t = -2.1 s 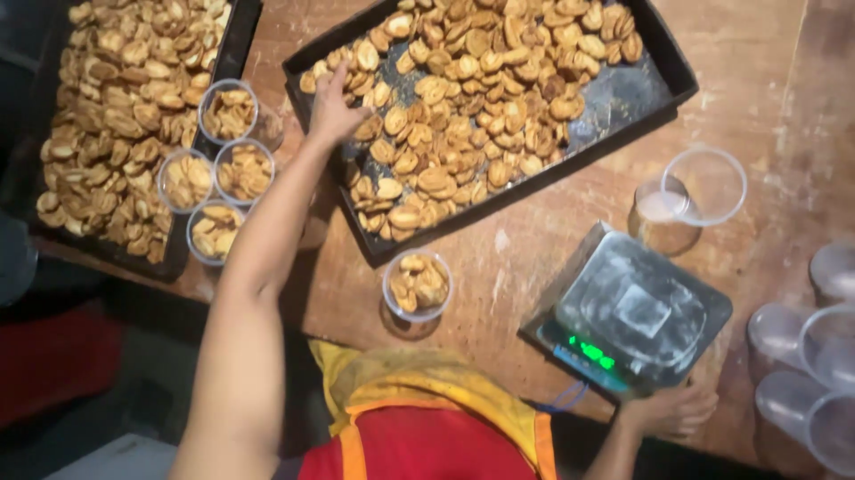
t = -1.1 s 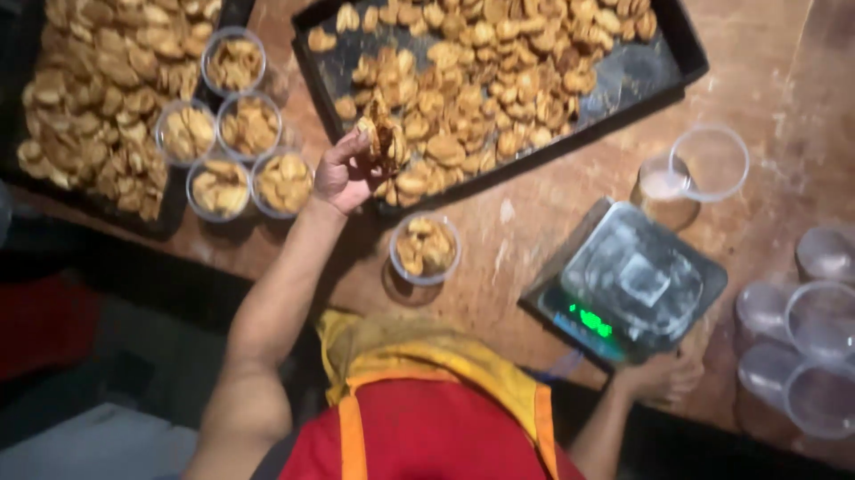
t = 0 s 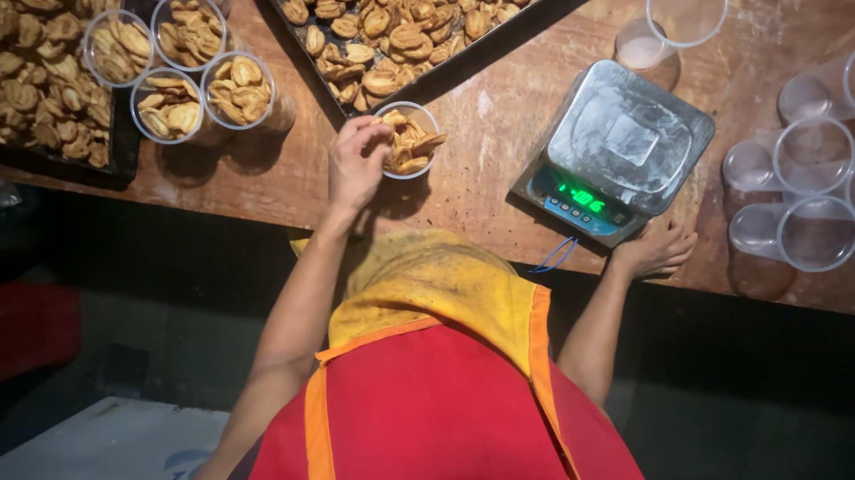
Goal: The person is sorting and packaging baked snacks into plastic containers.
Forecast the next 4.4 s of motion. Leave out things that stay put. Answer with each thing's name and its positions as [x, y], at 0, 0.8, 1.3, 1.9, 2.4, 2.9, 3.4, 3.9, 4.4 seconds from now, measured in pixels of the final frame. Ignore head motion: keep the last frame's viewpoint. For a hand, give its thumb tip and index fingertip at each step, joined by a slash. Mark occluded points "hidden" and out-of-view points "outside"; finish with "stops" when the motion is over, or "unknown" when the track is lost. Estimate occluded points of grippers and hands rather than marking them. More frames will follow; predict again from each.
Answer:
clear plastic cup of biscuits: [405, 141] [405, 141] [405, 141] [405, 141] [465, 182] [451, 198] [418, 205] [380, 181] [370, 173]
left hand: [392, 153]/[390, 131] [424, 146]/[432, 121] [402, 158]/[409, 138] [430, 193]/[430, 122] [436, 197]/[448, 111] [415, 239]/[400, 140] [395, 252]/[364, 159] [407, 187]/[396, 151] [331, 163]/[294, 132]
right hand: [650, 224]/[679, 220] [648, 221]/[681, 221] [645, 235]/[678, 234] [646, 216]/[674, 218] [563, 231]/[566, 176] [492, 243]/[503, 147] [514, 270]/[574, 171] [467, 201]/[476, 179] [394, 60]/[387, 22]

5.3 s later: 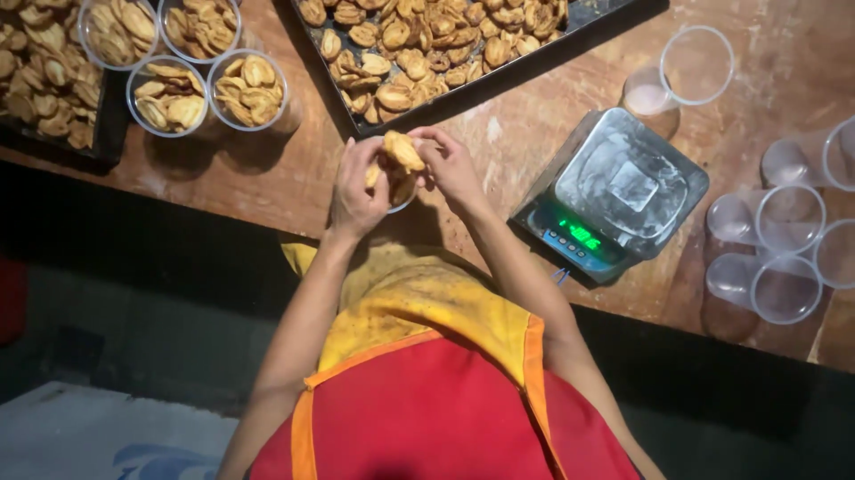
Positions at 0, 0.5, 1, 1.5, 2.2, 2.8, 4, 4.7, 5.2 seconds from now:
clear plastic cup of biscuits: [390, 183] [390, 183] [390, 183] [390, 183] [388, 172] [371, 163] [539, 233] [680, 192] [680, 192]
few golden biscuits: [399, 153] [401, 165] [398, 155] [401, 172] [380, 165] [380, 165] hidden hidden hidden
single golden biscuit: hidden hidden hidden [422, 144] [413, 155] hidden [667, 311] [655, 298] [665, 291]
left hand: [384, 174]/[382, 145] [415, 197]/[402, 142] [401, 178]/[380, 133] [399, 176]/[397, 158] [369, 143]/[370, 104] [329, 164]/[333, 143] [555, 262]/[595, 194] [544, 219]/[565, 178] [404, 222]/[388, 189]
right hand: [417, 144]/[412, 138] [405, 146]/[408, 129] [408, 163]/[408, 151] [422, 152]/[421, 137] [416, 164]/[414, 142] [387, 187]/[382, 164] [658, 306]/[685, 310] [655, 293]/[676, 300] [664, 286]/[687, 294]

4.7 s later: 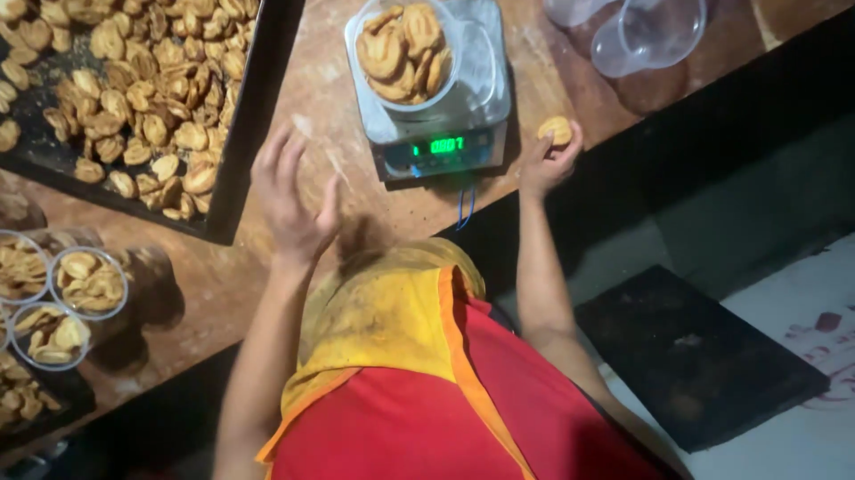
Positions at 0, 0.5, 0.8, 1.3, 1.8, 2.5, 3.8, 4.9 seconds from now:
clear plastic cup of biscuits: [407, 59] [407, 59] [407, 59] [403, 40] [155, 328] [135, 334] [130, 365] [130, 365]
clear plastic cup: outside outside outside outside outside outside [319, 218] [262, 269]
single golden biscuit: [554, 131] [556, 117] [564, 128] [566, 127] [553, 130] hidden hidden [250, 260]
left hand: [340, 177]/[299, 139] [294, 253]/[253, 242] [320, 236]/[262, 215] [435, 98]/[438, 4] [183, 313]/[118, 306] [156, 315]/[78, 332] [237, 374]/[200, 378] [124, 96]/outside
right hand: [550, 126]/[574, 117] [553, 113]/[579, 103] [562, 124]/[587, 113] [563, 123]/[586, 108] [552, 117]/[580, 101] outside [331, 219]/[323, 211] [483, 188]/[500, 187]

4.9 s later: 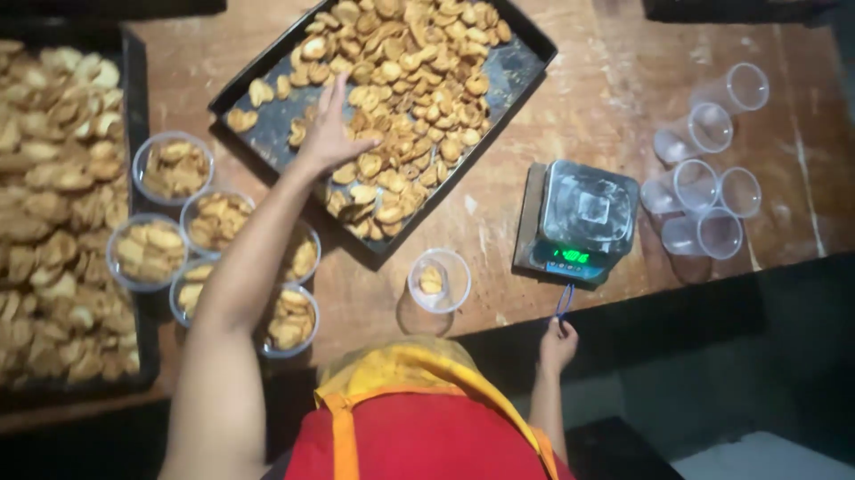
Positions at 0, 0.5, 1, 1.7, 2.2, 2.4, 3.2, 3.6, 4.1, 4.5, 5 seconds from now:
clear plastic cup: [438, 281] [438, 281] [438, 281] [438, 281] [438, 281] [438, 281] [438, 281] [424, 313] [440, 301] [451, 287] [451, 287]
digital kitchen scale: [583, 220] [570, 242] [577, 129] [571, 107] stops
handful of golden biscuits: hidden hidden [345, 96] [324, 261] [401, 316] [420, 320] [418, 299] [412, 309] [436, 300] [446, 285] [446, 285]
left hand: [379, 144]/[342, 69] [402, 106]/[390, 44] [340, 118]/[341, 97] [292, 242]/[310, 215] [401, 314]/[400, 285] [421, 329]/[425, 304] [385, 299]/[390, 282] [379, 314]/[372, 294] [384, 310]/[382, 296] [387, 163]/[383, 124] [405, 120]/[388, 77]
right hand: [553, 315]/[562, 319] [520, 273]/[595, 283] [525, 159]/[602, 161] [515, 308]/[530, 291] [528, 306]/[542, 291] [526, 305]/[539, 290] [518, 308]/[530, 290] [468, 306]/[466, 291] [461, 285]/[459, 274] [576, 295]/[584, 292] [595, 299]/[618, 319]

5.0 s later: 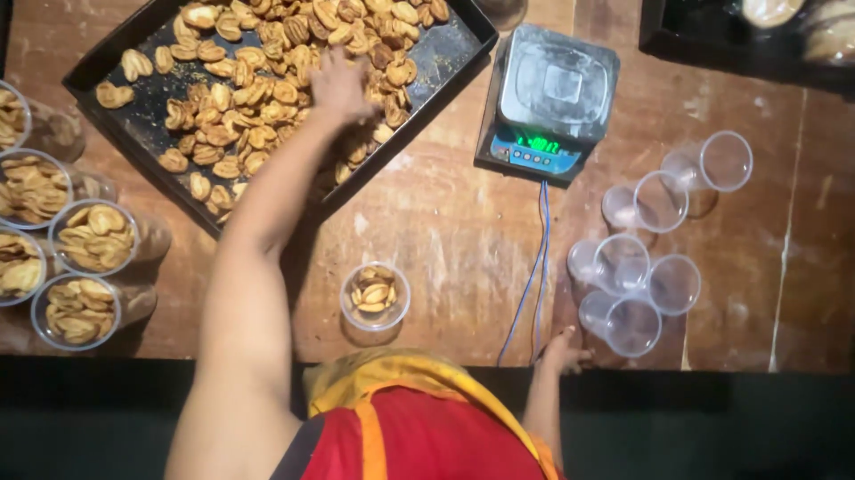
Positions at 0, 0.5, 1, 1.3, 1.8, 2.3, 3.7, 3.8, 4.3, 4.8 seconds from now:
handful of golden biscuits: hidden [316, 44] [288, 116] [297, 179] [296, 218] [430, 310] [407, 303] [407, 303] hidden hidden
small stack of golden biscuits: hidden hidden hidden hidden hidden hidden [267, 206] [264, 210] [418, 301] [423, 310]
left hand: [376, 111]/[361, 60] [344, 91]/[346, 48] [266, 112]/[289, 73] [285, 180]/[300, 163] [323, 236]/[300, 197] [436, 322]/[443, 296] [290, 221]/[273, 193] [283, 223]/[265, 192] [411, 312]/[426, 290] [401, 320]/[419, 294]
right hand: [569, 326]/[591, 349] [581, 332]/[601, 363] [603, 322]/[624, 354] [613, 326]/[638, 357] [609, 324]/[634, 353] [619, 319]/[645, 351] [610, 323]/[636, 355] [609, 321]/[634, 352] [601, 319]/[627, 347] [603, 320]/[628, 348]

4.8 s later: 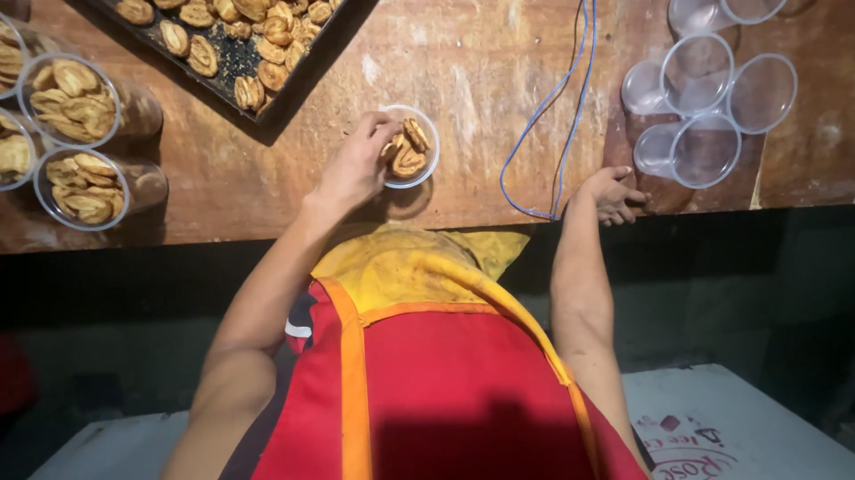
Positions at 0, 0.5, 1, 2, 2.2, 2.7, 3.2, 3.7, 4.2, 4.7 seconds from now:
small stack of golden biscuits: [406, 147] [412, 140] [417, 141] [412, 143] [418, 142] [405, 139] [394, 129] [405, 137] [395, 142] [395, 142]
left hand: [381, 157]/[401, 127] [407, 165]/[415, 128] [404, 152]/[412, 136] [395, 152]/[403, 137] [415, 155]/[416, 128] [392, 132]/[404, 114] [380, 136]/[378, 99] [397, 135]/[397, 111] [400, 124]/[397, 81] outside

